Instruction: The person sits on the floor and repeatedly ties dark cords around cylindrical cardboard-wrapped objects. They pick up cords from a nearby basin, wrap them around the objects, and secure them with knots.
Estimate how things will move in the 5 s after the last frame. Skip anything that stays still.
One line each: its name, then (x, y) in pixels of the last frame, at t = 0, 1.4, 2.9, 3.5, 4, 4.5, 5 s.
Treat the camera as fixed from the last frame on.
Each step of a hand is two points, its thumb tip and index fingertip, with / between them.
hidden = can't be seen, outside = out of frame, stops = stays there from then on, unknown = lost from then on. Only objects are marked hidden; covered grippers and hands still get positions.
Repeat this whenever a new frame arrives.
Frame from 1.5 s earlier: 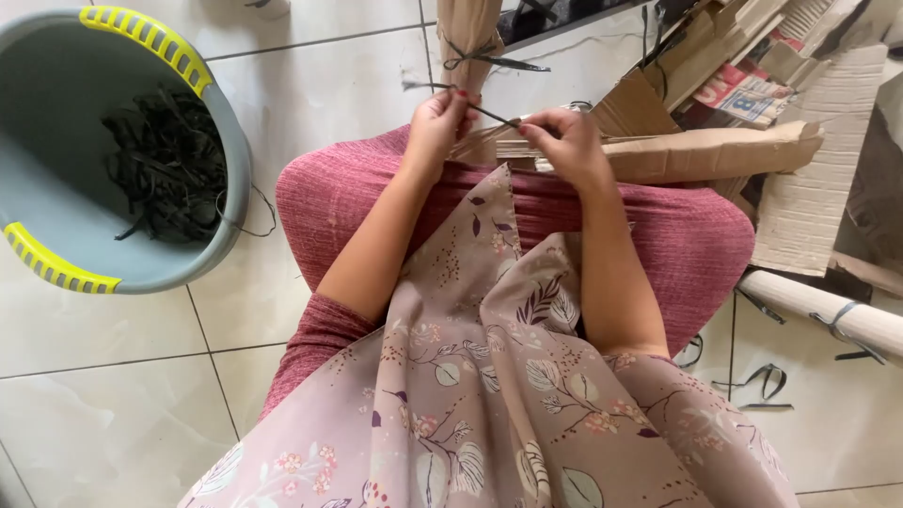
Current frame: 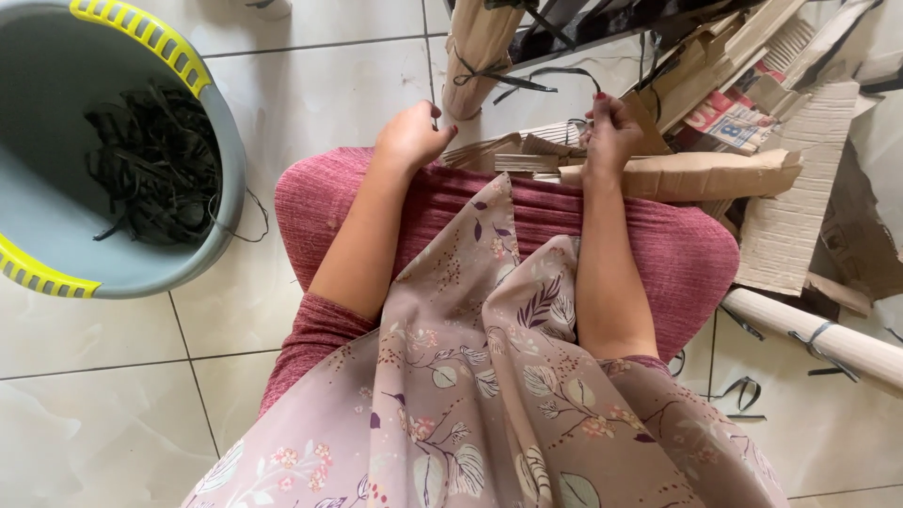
dark cord: (564, 71) (537, 86) (486, 98) (474, 102) (482, 103) (468, 119) (452, 107)
left hand: (454, 128)/(434, 115) (444, 127)/(425, 116) (436, 100)/(433, 105) (433, 133)/(435, 132) (462, 128)/(468, 115) (460, 120)/(470, 113) (450, 115)/(452, 121)
right hand: (599, 96)/(593, 98) (531, 87)/(532, 79) (490, 108)/(482, 105) (485, 126)/(478, 110) (487, 126)/(480, 121) (464, 136)/(464, 143) (465, 121)/(461, 119)

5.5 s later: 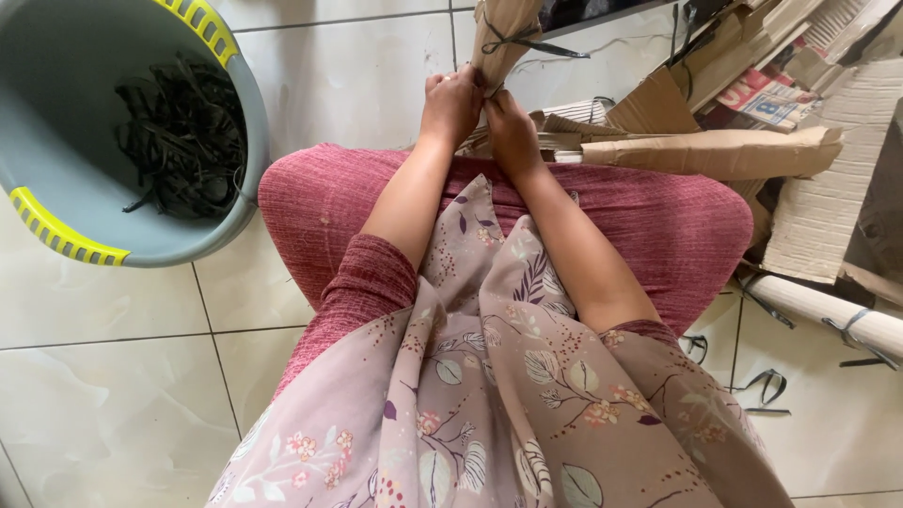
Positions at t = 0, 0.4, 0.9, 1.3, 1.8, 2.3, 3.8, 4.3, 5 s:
left hand: (473, 87)/(477, 86) (486, 109)/(488, 103) (476, 104)/(484, 116) (446, 87)/(461, 97) (472, 91)/(470, 80) (486, 92)/(491, 93) (485, 93)/(481, 86) (481, 89)/(477, 90) (484, 90)/(481, 82)
right hand: (492, 110)/(488, 109) (494, 109)/(485, 109) (496, 109)/(498, 107) (515, 86)/(514, 86) (508, 83)/(511, 84) (510, 83)/(514, 85) (484, 100)/(483, 92) (500, 82)/(494, 84) (478, 110)/(476, 106)

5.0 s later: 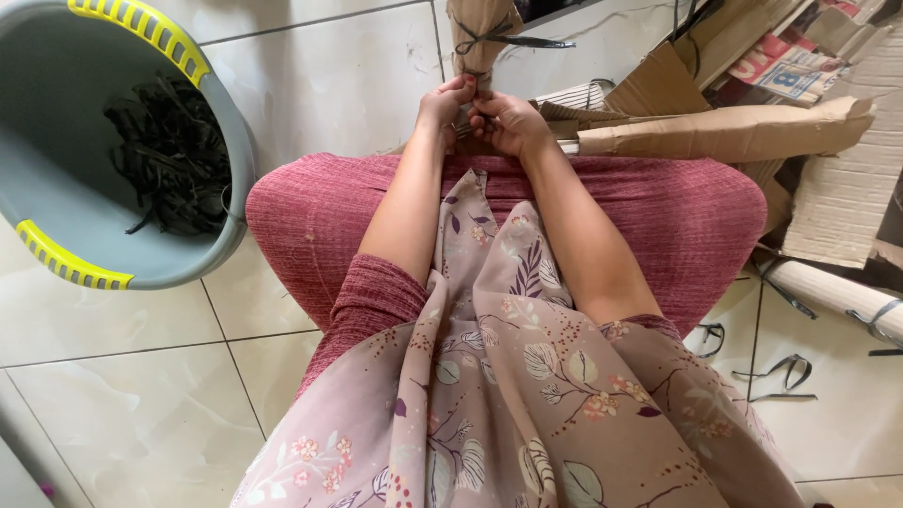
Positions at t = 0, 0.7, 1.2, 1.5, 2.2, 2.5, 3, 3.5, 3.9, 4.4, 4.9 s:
dark wooden chair partly wrapped in cardboard: (522, 11) (522, 11) (522, 11) (522, 11) (522, 11) (522, 11) (522, 11) (522, 11) (522, 11) outside outside
left hand: (476, 81)/(474, 71) (476, 85)/(473, 78) (478, 86)/(470, 79) (476, 88)/(470, 79) (471, 84)/(468, 78) (470, 86)/(466, 82) (473, 87)/(464, 81) (461, 81)/(449, 80) (454, 74)/(442, 47) (455, 65)/(449, 55) (546, 86)/(554, 76)
right hand: (472, 103)/(470, 98) (481, 87)/(480, 81) (473, 82)/(477, 77) (473, 79)/(473, 78) (475, 82)/(473, 83) (477, 83)/(472, 81) (468, 83)/(471, 84) (480, 73)/(474, 82) (512, 53)/(536, 29) (447, 16)/outside (545, 20)/outside

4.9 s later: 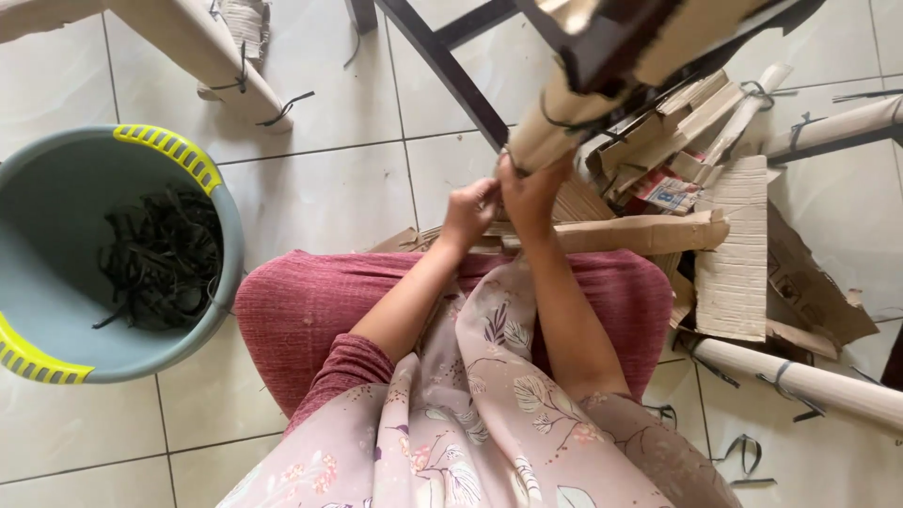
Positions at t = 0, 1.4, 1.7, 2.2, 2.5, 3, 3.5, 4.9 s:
dark wooden chair partly wrapped in cardboard: (607, 49) outside (593, 15) (483, 27) (468, 42) (453, 46) (451, 85) (464, 133)
left hand: (502, 193)/(507, 186) (423, 41)/(444, 35) (409, 83)/(428, 82) (389, 137)/(413, 121) (391, 150)/(416, 132) (386, 146)/(410, 126) (446, 204)/(457, 134) (519, 241)/(524, 207)
right hand: (497, 149)/(564, 124) (582, 154)/(641, 165) (582, 164)/(643, 160) (578, 135)/(644, 131) (580, 134)/(641, 128) (573, 118)/(634, 108) (576, 135)/(647, 124) (561, 241)/(544, 216)

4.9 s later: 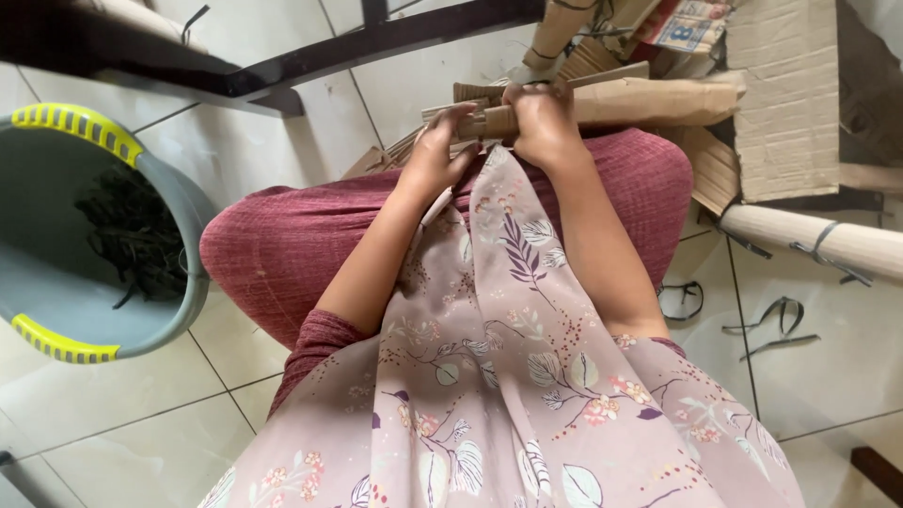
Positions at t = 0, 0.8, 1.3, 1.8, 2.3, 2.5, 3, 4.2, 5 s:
curved corrugated cardboard strip: (459, 119) (333, 125) (320, 129) (247, 174) (153, 185) (114, 164) (143, 95) (167, 66) (169, 93)
long folded brown cardboard piece: (621, 103) (545, 117) stops
left hand: (477, 149)/(474, 106) (250, 129)/(261, 134) (218, 141)/(234, 144) (233, 174)/(184, 145) (155, 181)/(93, 184) (165, 185)/(67, 184) (215, 141)/(95, 99) (218, 86)/(87, 73) (219, 120)/(120, 88)
right hand: (532, 136)/(507, 109) (428, 189)/(412, 134) (429, 118)/(417, 87) (365, 135)/(339, 134) (224, 202)/(204, 152) (198, 174)/(170, 148) (238, 121)/(228, 124) (239, 114)/(266, 127) (254, 150)/(275, 161)

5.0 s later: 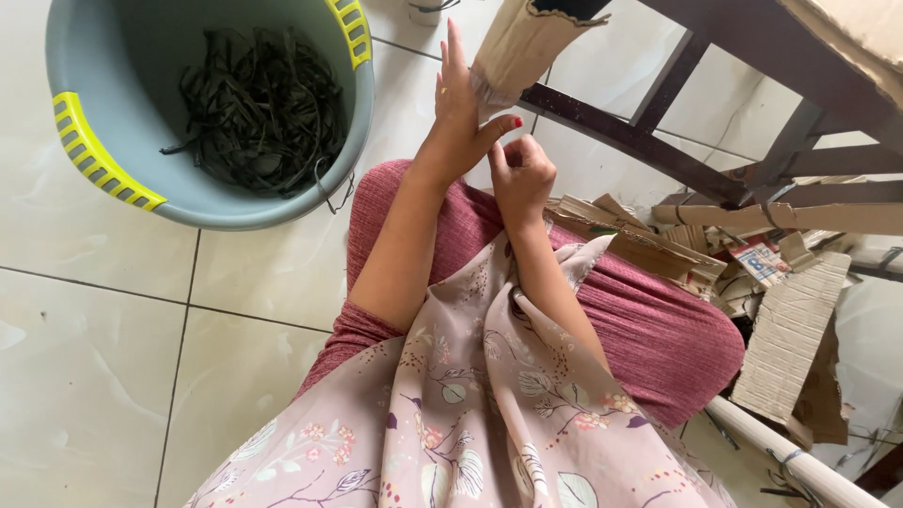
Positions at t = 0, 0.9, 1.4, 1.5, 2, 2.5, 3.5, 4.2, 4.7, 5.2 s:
curved corrugated cardboard strip: (519, 49) (519, 49) (519, 49) (519, 49) (519, 49) (519, 49) (519, 49) (519, 49) (541, 45) (548, 38)
long folded brown cardboard piece: (642, 246) (633, 255) (648, 270) (654, 271) (674, 267) stops
dark cord: hidden hidden hidden hidden (607, 252) (653, 233) (586, 164) (556, 158) (643, 107) (626, 83)
left hand: (529, 115)/(473, 31) (561, 257)/(566, 203) (597, 279)/(623, 234) (598, 286)/(614, 253) (598, 280)/(607, 257) (637, 231)/(635, 238) (508, 88)/(504, 114) (501, 91)/(498, 100) (517, 70)/(498, 45) (520, 75)/(494, 49)
right hand: (496, 143)/(508, 164) (595, 261)/(642, 210) (582, 270)/(600, 259) (593, 265)/(601, 260) (615, 262)/(608, 255) (659, 234)/(670, 228) (679, 157)/(650, 173) (557, 189)/(560, 184) (647, 155)/(638, 154) (623, 108)/(630, 85)

